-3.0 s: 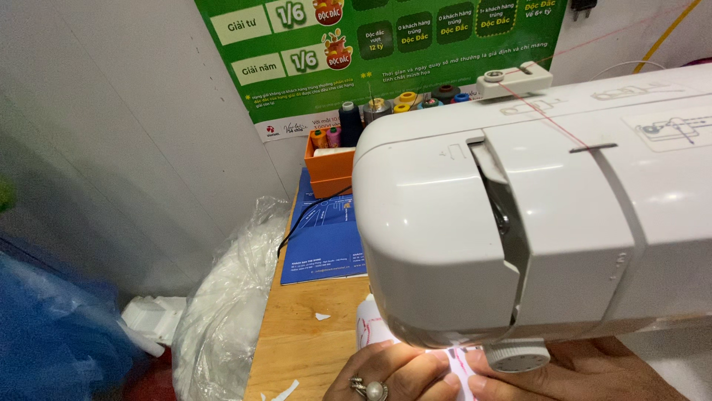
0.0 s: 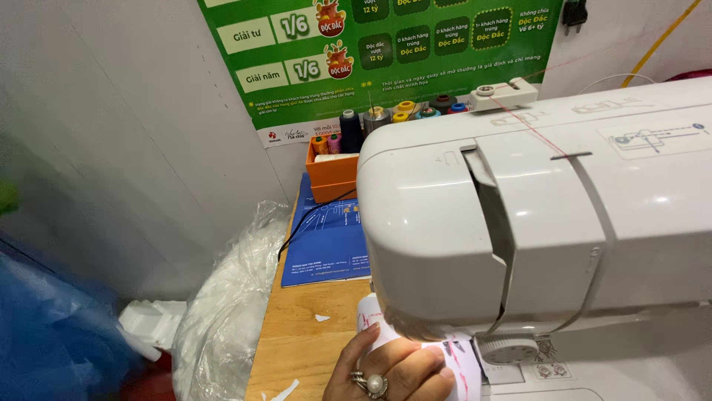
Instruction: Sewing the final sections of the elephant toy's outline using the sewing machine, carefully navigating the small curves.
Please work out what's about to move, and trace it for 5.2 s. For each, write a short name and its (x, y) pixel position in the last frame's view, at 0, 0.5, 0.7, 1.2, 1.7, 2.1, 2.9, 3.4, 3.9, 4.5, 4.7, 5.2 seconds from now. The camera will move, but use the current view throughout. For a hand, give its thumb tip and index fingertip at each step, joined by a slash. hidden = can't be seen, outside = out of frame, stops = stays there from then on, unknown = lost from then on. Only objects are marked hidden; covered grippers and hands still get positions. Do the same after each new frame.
white fabric with red elephant outline: (423, 348) (424, 353) (423, 354) (418, 363) (418, 369) (417, 362) (417, 351) stops
left hand: (414, 374)/(436, 390) (439, 378)/(451, 380) (435, 377)/(450, 378) outside outside outside outside (432, 398)/outside outside (424, 392)/(437, 391) (427, 389)/(439, 390) (428, 387)/(441, 385)

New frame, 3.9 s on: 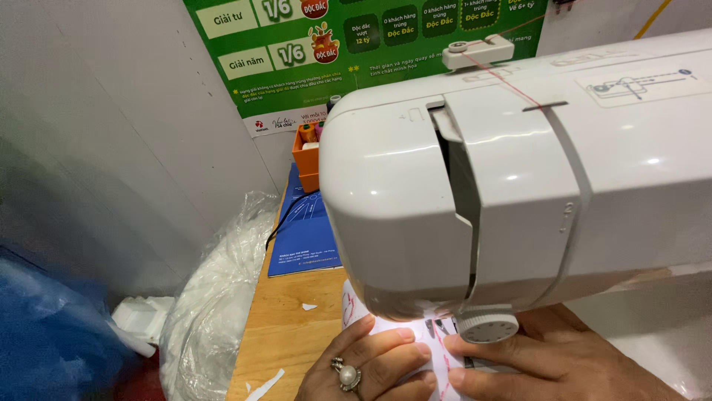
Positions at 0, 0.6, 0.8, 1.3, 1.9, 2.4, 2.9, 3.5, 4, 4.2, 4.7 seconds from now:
left hand: (421, 385)/(431, 386) (406, 375)/(420, 373) (408, 371)/(421, 372) (408, 369)/(423, 367) (388, 376)/(409, 376) outside outside/(435, 390) outside/(424, 400) (405, 399)/(424, 392) (406, 393)/(427, 383) (418, 382)/(424, 370)
right hand: outside/(460, 375) outside/(450, 370) outside/(449, 369) outside/(449, 362) outside/(489, 378) outside outside/(454, 386) outside/(447, 381) outside/(448, 375) outside/(448, 367) outside/(448, 358)

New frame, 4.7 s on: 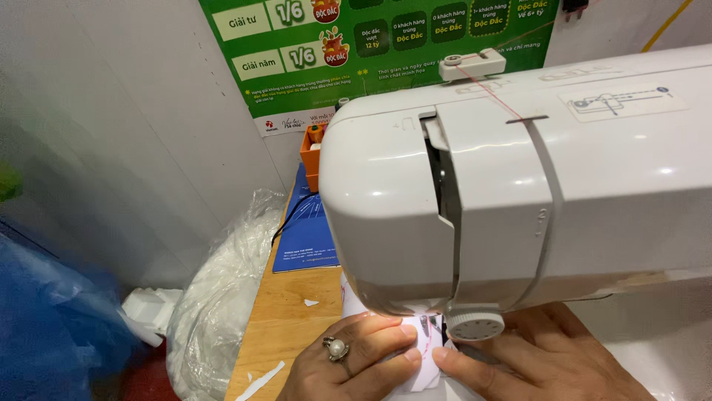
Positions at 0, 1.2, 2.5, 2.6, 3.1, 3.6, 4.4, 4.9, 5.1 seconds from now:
left hand: (408, 375)/(415, 364) (382, 375)/(402, 356) (398, 362)/(409, 342) (392, 357)/(407, 344) (352, 376)/(386, 357) (386, 361)/(382, 362) (359, 353)/(393, 357) (376, 353)/(403, 355) (375, 355)/(404, 356)
right hand: outside/(441, 355) outside/(437, 364) outside/(441, 334) outside/(440, 340) outside/(442, 343) outside/(442, 367) outside/(434, 357) (467, 399)/(435, 351) outside/(438, 351)

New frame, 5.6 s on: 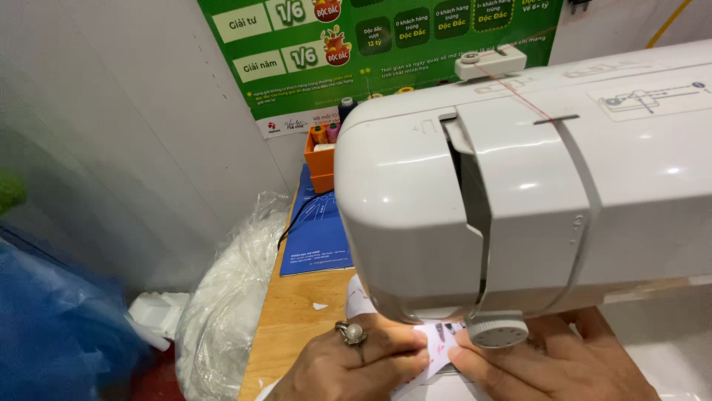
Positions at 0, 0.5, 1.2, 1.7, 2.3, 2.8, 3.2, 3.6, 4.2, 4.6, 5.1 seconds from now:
white fabric with red elephant outline: (398, 334) (394, 339) (403, 345) (401, 342) (399, 340) (406, 340) (403, 345) (400, 344) (403, 346) (399, 345) (401, 351)
left hand: (417, 380)/(426, 370) (415, 367)/(437, 352) (370, 365)/(406, 371) (387, 366)/(384, 389) (400, 396)/(418, 374) (405, 393)/(423, 372) (431, 386)/(442, 375) (436, 357)/(452, 363) (434, 384)/(438, 376) outside (378, 394)/outside
right hand: (481, 397)/(457, 353) outside/(459, 335) outside/(449, 377) outside/(438, 376) outside/(430, 373) outside/(442, 362) outside/(445, 352) outside/(451, 346) outside/(488, 381) outside/(473, 383) outside/(485, 390)

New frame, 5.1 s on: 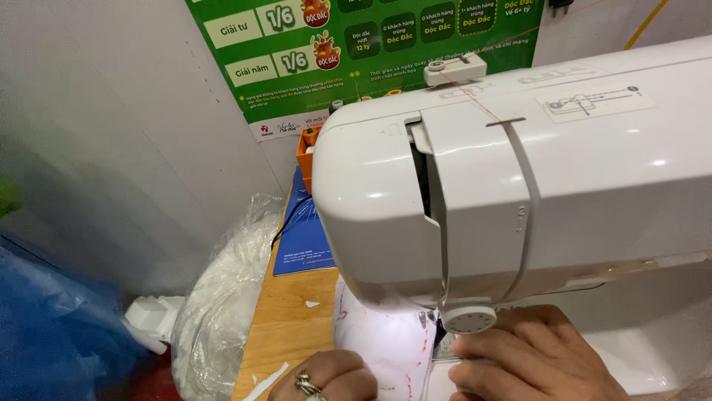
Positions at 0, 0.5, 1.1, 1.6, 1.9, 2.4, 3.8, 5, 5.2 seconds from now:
left hand: (360, 383)/outside (400, 399)/(397, 399) outside/(412, 380) (397, 400)/(414, 382) (408, 378)/(419, 375) (415, 351)/(424, 353) unknown
right hand: (457, 399)/(463, 378) (441, 393)/(419, 375) (453, 393)/(425, 370) (454, 385)/(425, 373) (469, 381)/(435, 363) (473, 379)/(441, 352) outside/(450, 380) (478, 383)/(449, 379) (479, 385)/(447, 378)

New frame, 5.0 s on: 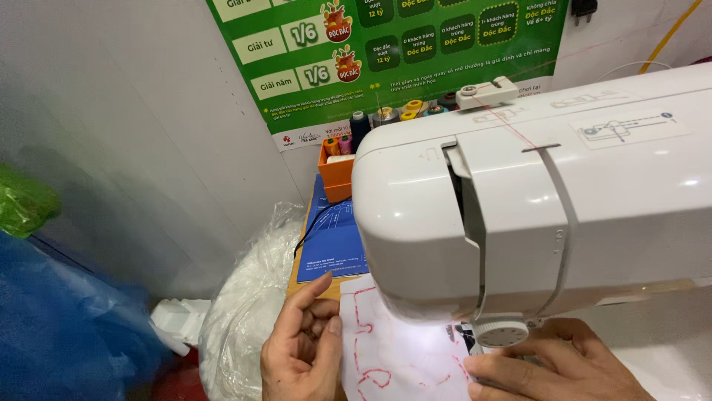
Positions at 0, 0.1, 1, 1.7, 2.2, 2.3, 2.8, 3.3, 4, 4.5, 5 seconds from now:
left hand: (334, 325)/(328, 282) (360, 345)/(358, 308) (389, 380)/(389, 398) (358, 325)/(338, 280) (348, 324)/(335, 286) (347, 324)/(338, 291) (431, 379)/(433, 387) (413, 391)/(414, 381) (423, 394)/(446, 385) (430, 388)/(445, 377) (434, 376)/(444, 368)
right hand: (506, 394)/(477, 389) (507, 396)/(475, 388) outside/(478, 388) outside/(468, 384) outside/(472, 381) outside/(471, 383) outside/(472, 393) outside outside/(474, 389) outside/(464, 378) outside/(474, 368)

